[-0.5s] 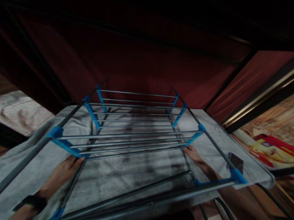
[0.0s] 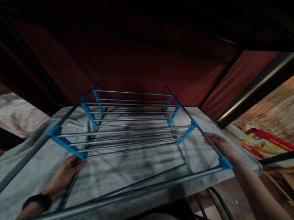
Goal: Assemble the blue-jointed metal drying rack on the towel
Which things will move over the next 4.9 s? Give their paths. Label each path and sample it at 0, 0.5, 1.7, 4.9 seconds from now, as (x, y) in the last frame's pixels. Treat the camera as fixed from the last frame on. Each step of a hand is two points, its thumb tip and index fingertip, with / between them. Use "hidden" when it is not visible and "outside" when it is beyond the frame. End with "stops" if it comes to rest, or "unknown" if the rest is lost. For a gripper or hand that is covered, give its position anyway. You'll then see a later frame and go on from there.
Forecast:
right hand: (209, 138)/(207, 135) (161, 166)/(154, 165) (127, 155)/(126, 153) (123, 155)/(122, 152)

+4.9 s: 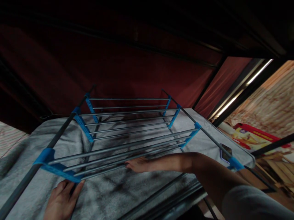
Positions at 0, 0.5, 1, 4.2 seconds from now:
left hand: (76, 191)/(83, 184) (77, 191)/(84, 182) (80, 184)/(81, 180) unknown
right hand: (126, 168)/(124, 165) (132, 171)/(124, 164) (171, 151)/(163, 150) (180, 145)/(179, 144)

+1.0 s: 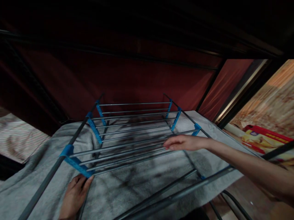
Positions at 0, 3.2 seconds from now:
right hand: (170, 149)/(164, 148) (183, 147)/(182, 146)

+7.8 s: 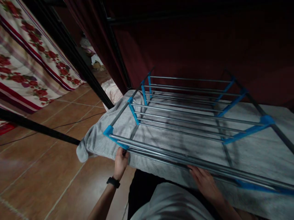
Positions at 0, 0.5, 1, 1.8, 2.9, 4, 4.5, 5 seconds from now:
metal drying rack with blue joints: (179, 121) (177, 119) (176, 118) (178, 120) (178, 121) (176, 118) (176, 116) (177, 118)
gray metal rod: hidden (175, 154) (179, 142) stops
right hand: (191, 174)/(186, 168) (190, 157)/(185, 157) (195, 149)/(189, 144) (191, 174)/(191, 170) (191, 173)/(190, 171) unknown

